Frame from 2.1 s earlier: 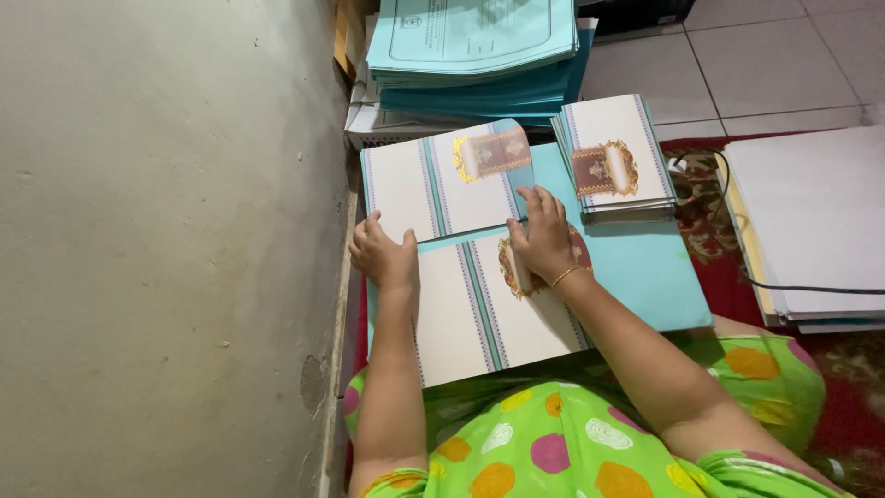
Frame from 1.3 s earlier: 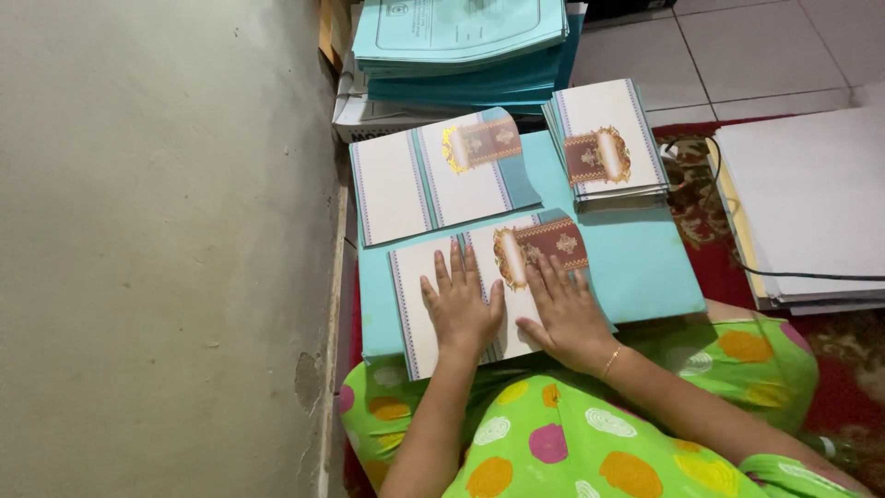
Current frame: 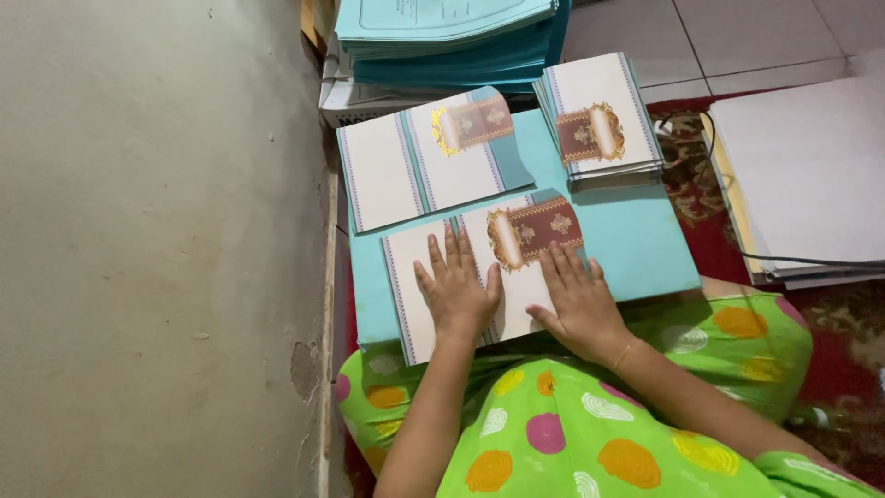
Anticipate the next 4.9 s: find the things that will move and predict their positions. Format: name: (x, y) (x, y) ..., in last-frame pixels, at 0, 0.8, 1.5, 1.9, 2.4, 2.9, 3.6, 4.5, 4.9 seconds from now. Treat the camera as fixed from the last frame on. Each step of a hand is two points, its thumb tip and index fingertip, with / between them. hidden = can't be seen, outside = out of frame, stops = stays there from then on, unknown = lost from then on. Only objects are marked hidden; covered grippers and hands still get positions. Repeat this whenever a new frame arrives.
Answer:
left hand: (495, 264)/(463, 232) (496, 266)/(464, 232) (497, 267)/(464, 233) (537, 373)/(554, 327) (526, 364)/(535, 306) (535, 319)/(513, 264) (532, 358)/(539, 297) (534, 310)/(498, 254) (484, 270)/(443, 231)
right hand: (526, 309)/(541, 256) (527, 314)/(542, 262) (515, 274)/(534, 227) (502, 234)/(522, 196) stops

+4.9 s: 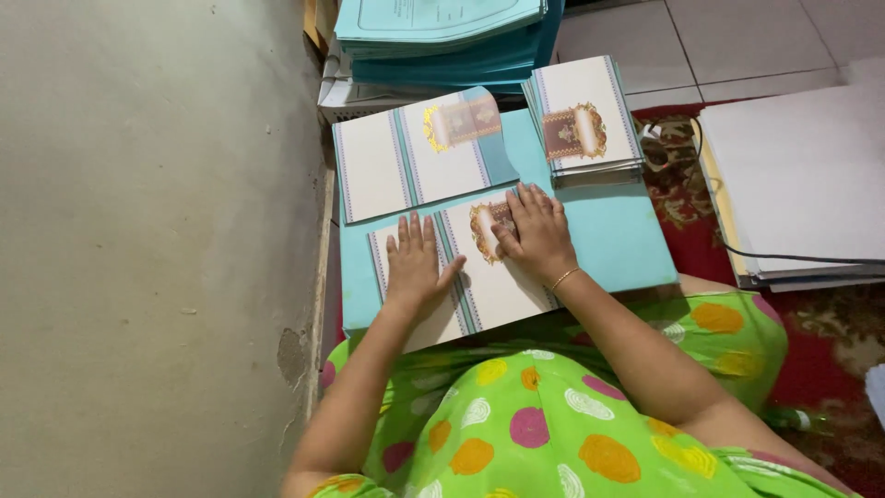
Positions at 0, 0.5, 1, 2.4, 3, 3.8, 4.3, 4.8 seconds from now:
left hand: (465, 255)/(428, 219) (482, 261)/(453, 232) (483, 262)/(453, 232) (482, 262)/(453, 232) (482, 263)/(454, 232) (520, 298)/(489, 244) (513, 283)/(475, 239) (520, 292)/(484, 240)
right hand: (492, 227)/(507, 194) (502, 340)/(501, 278) (493, 292)/(517, 241) (503, 293)/(522, 242) (502, 290)/(522, 241) (498, 240)/(517, 201) stops

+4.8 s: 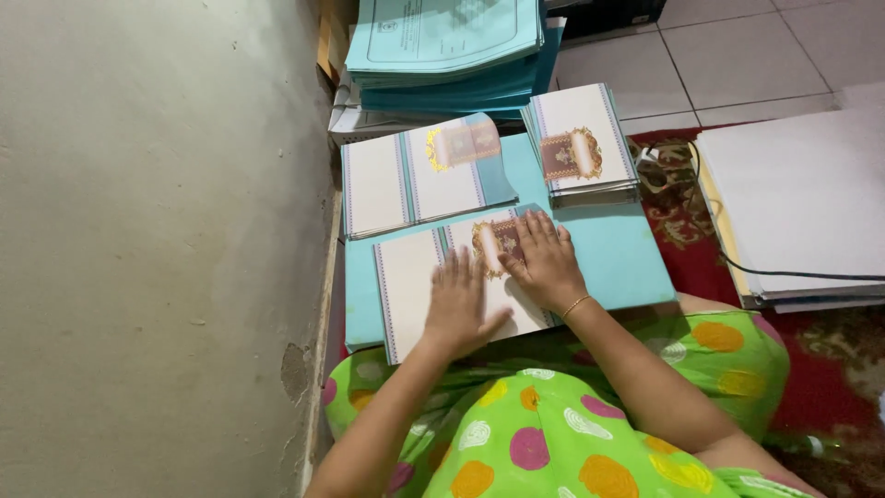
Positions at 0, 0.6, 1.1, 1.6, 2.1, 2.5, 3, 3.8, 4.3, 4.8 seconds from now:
cream and teal invitation card with gold and maroon ornament: (467, 284) (468, 287) (468, 286) (470, 286) (494, 278) (513, 269) (493, 281) stops
left hand: (516, 308)/(481, 258) (535, 330)/(510, 278) (500, 316)/(465, 270) (438, 359)/(436, 319) (485, 344)/(466, 301) (481, 298)/(496, 265) (481, 257)/(454, 234) (476, 250)/(444, 229) (469, 257)/(442, 237) (505, 307)/(473, 278)
right hand: (498, 256)/(515, 220) (499, 256)/(514, 221) (510, 247)/(512, 231) (545, 346)/(534, 292) (546, 329)/(538, 284) (537, 325)/(524, 288) (495, 262)/(493, 231) (494, 268)/(494, 236) stops

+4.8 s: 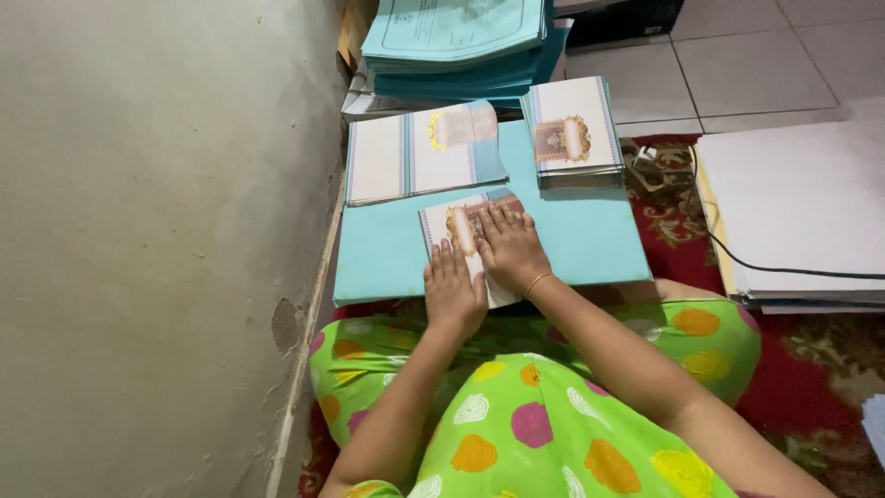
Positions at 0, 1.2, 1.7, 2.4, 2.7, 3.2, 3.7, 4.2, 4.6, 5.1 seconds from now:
cream and teal invitation card with gold and maroon ornament: (478, 250) (483, 246) (481, 247) (476, 246) (461, 222) (469, 236) (476, 246) (475, 249) stops
left hand: (485, 274)/(458, 246) (488, 268)/(467, 236) (501, 297)/(484, 255) (508, 310)/(506, 263) (459, 284)/(462, 246) (440, 286)/(423, 260) (468, 305)/(446, 266) (474, 265)/(448, 248) (486, 246)/(449, 214) (477, 237)/(440, 205)
right hand: (477, 241)/(480, 213) (485, 238)/(492, 208) (485, 239)/(491, 208) (514, 218)/(512, 193) (568, 207)/(542, 191) (526, 238)/(518, 208) (494, 242)/(497, 207) (485, 253)/(456, 243) (472, 265)/(459, 240) (466, 264)/(460, 244)

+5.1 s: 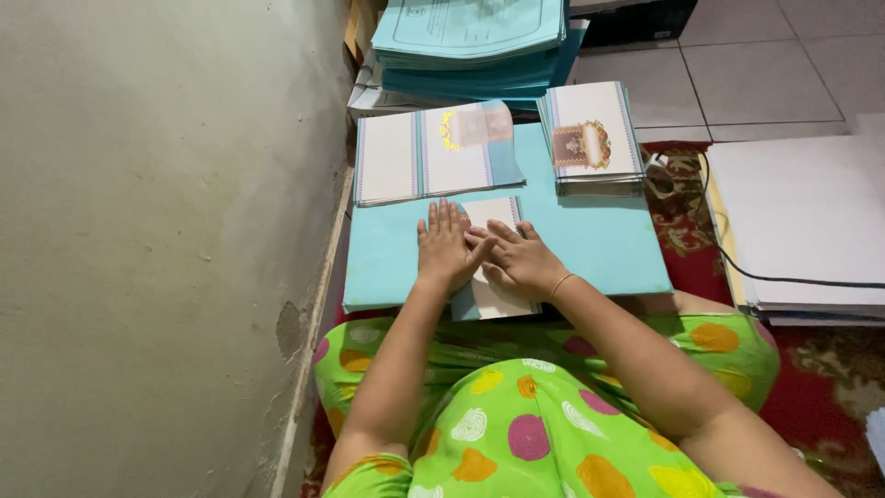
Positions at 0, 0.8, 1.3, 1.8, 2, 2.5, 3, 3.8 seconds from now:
left hand: (495, 241)/(454, 207) (505, 279)/(460, 237) (495, 241)/(456, 207) (496, 247)/(455, 213) (504, 259)/(460, 222) (494, 230)/(453, 204) (525, 282)/(473, 242) (494, 272)/(471, 239)
right hand: (482, 269)/(474, 247) (484, 266)/(468, 243) (480, 266)/(474, 247) (484, 267)/(470, 242) (487, 267)/(470, 242) (482, 268)/(469, 243) (489, 234)/(504, 202) (503, 256)/(513, 221)

